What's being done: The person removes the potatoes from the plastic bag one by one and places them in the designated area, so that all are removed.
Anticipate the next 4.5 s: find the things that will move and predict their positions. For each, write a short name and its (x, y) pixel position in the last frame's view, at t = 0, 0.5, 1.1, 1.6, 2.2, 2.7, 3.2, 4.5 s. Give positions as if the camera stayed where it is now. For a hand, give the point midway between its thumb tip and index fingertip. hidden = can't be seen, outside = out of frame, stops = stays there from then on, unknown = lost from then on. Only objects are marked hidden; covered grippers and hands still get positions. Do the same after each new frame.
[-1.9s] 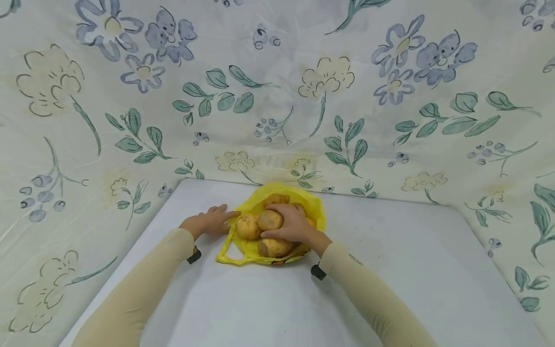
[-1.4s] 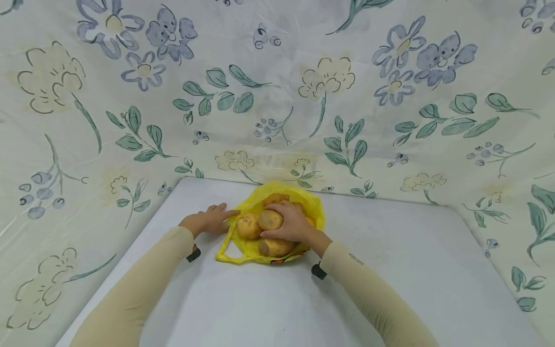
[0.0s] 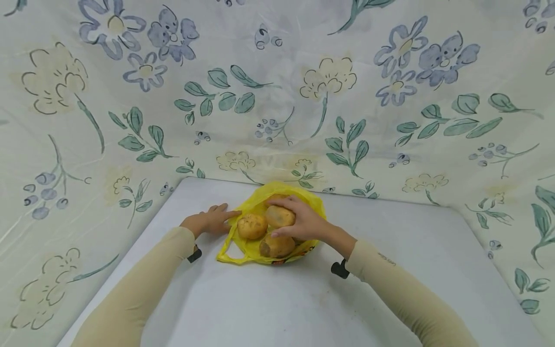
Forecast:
oval yellow-brown potato: (280, 216) (288, 215) (302, 199) (320, 185) (330, 180) (336, 182) (336, 193) (341, 205)
right hand: (255, 217) (262, 218) (279, 198) (296, 185) (308, 177) (317, 182) (317, 192) (322, 203)

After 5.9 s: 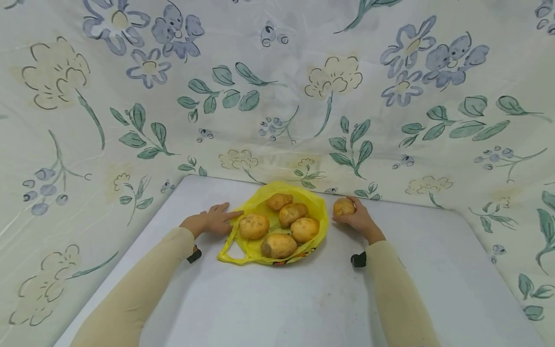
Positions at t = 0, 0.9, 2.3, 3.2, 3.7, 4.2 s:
right hand: (326, 206) (327, 205) (359, 194) (366, 201) unknown

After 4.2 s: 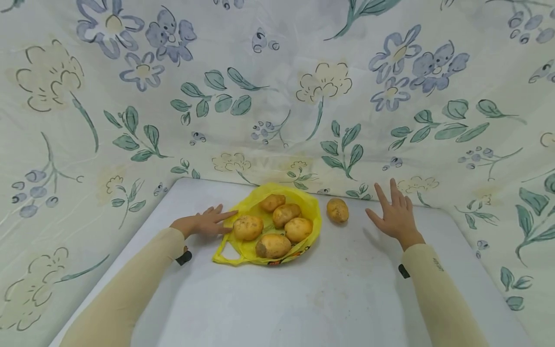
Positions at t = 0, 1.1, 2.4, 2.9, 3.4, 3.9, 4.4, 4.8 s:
right hand: (356, 197) (323, 195) (292, 202) (277, 214) (266, 222) (258, 231) (252, 238) (249, 243)

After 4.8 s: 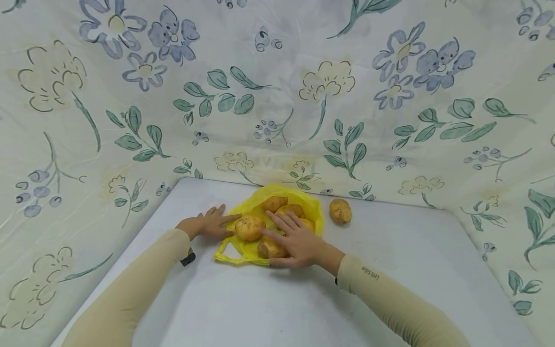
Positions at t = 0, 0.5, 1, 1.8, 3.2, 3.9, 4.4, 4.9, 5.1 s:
right hand: (251, 242) (252, 247) (250, 249) (247, 251) (248, 255) (247, 256) (245, 251) stops

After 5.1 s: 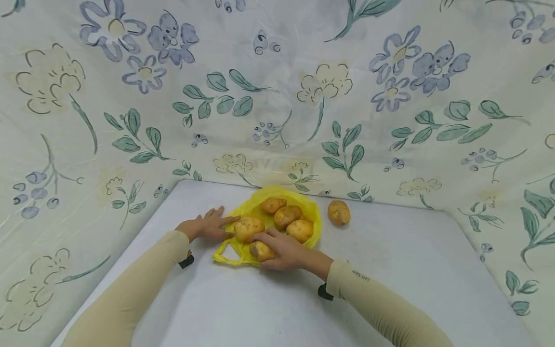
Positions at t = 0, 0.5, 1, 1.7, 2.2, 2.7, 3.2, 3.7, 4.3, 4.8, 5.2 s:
oblong potato with a dark end: (263, 251) (262, 253) (262, 251) (264, 248) (267, 249) (273, 241) (279, 234) (285, 234) (289, 232) (294, 231) (295, 229)
right hand: (242, 251) (241, 254) (240, 252) (243, 249) (245, 249) (251, 241) (257, 234) (263, 235) (267, 232) (271, 231) (273, 229)

